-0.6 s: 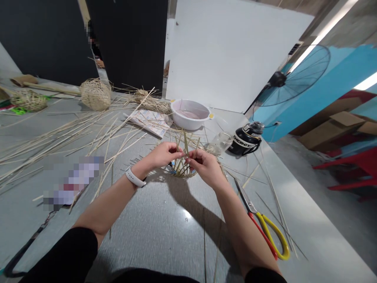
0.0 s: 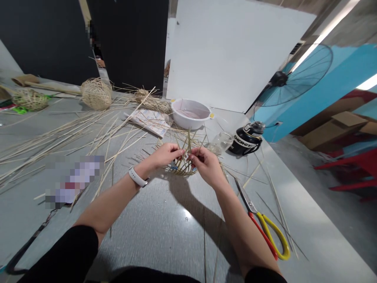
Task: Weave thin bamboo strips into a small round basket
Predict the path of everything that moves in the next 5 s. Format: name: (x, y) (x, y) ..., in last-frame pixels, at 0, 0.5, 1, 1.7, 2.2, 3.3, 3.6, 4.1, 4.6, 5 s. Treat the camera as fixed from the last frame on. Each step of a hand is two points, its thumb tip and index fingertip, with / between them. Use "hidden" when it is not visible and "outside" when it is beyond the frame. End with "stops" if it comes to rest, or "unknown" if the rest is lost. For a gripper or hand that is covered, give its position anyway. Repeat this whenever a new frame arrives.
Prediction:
left hand: (185, 151)/(181, 158) (184, 149)/(183, 149) (184, 148)/(182, 146) (184, 147)/(180, 146) (189, 153)/(185, 150) stops
right hand: (189, 156)/(190, 155) (190, 154)/(189, 154) (193, 152)/(194, 153) (190, 155)/(194, 154) (190, 154)/(193, 155) (188, 151)/(194, 158) (190, 149)/(197, 157) (192, 149)/(195, 155) stops

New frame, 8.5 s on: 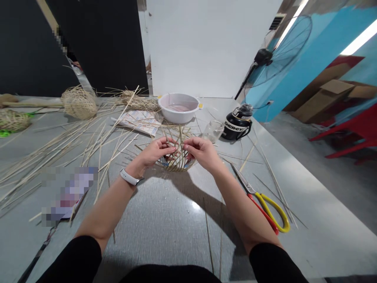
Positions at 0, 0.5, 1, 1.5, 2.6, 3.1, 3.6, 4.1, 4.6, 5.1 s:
partly woven bamboo basket: (178, 157) (177, 158) (176, 157) (175, 157) (176, 159) (172, 160) (173, 159) (171, 162) (170, 160) (169, 160)
left hand: (178, 148)/(176, 144) (177, 149)/(177, 142) (177, 147)/(176, 141) (176, 146)/(176, 141) (179, 150)/(177, 145) (180, 143)/(176, 150) (181, 144)/(178, 150) (175, 142)/(174, 145) (172, 137)/(171, 140) (174, 139)/(175, 146)
right hand: (182, 146)/(183, 146) (181, 146)/(183, 146) (182, 143)/(185, 144) (183, 142)/(185, 144) (180, 144)/(182, 149) (176, 148)/(177, 152) (180, 142)/(183, 146) (181, 143)/(184, 149) (180, 147)/(186, 134) (164, 161)/(173, 160)

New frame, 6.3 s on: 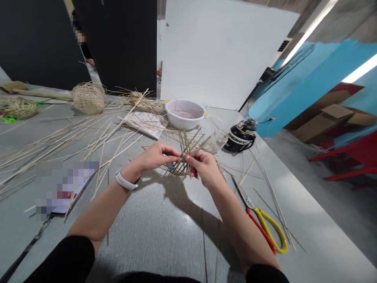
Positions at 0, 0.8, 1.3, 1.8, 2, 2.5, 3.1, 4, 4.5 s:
left hand: (180, 159)/(181, 159) (182, 149)/(179, 153) (182, 149)/(179, 150) (183, 148)/(178, 156) (184, 149)/(179, 156) (183, 159)/(178, 157) (183, 165)/(181, 154) (183, 158)/(174, 155) (180, 162)/(182, 148)

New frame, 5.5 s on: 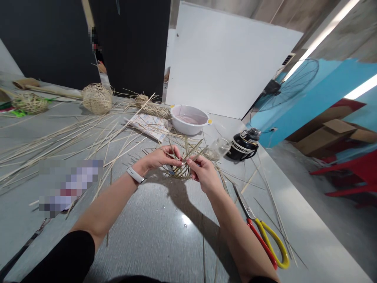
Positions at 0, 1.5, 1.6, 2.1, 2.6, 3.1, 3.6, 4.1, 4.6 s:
right hand: (186, 158)/(188, 161) (191, 155)/(192, 158) (193, 154)/(193, 159) (193, 154)/(198, 162) (190, 157)/(192, 159) (186, 160)/(193, 161) (187, 159)/(194, 159) (187, 159)/(192, 160) (188, 156)/(191, 158)

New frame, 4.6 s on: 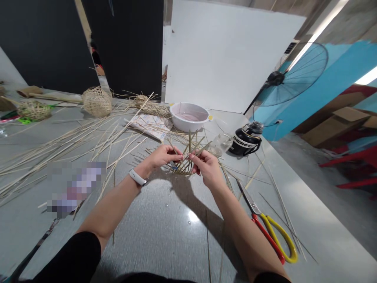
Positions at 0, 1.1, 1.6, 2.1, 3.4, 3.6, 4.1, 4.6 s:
left hand: (186, 159)/(182, 157) (190, 156)/(185, 156) (190, 151)/(185, 153) (190, 151)/(184, 155) (188, 152)/(184, 153) stops

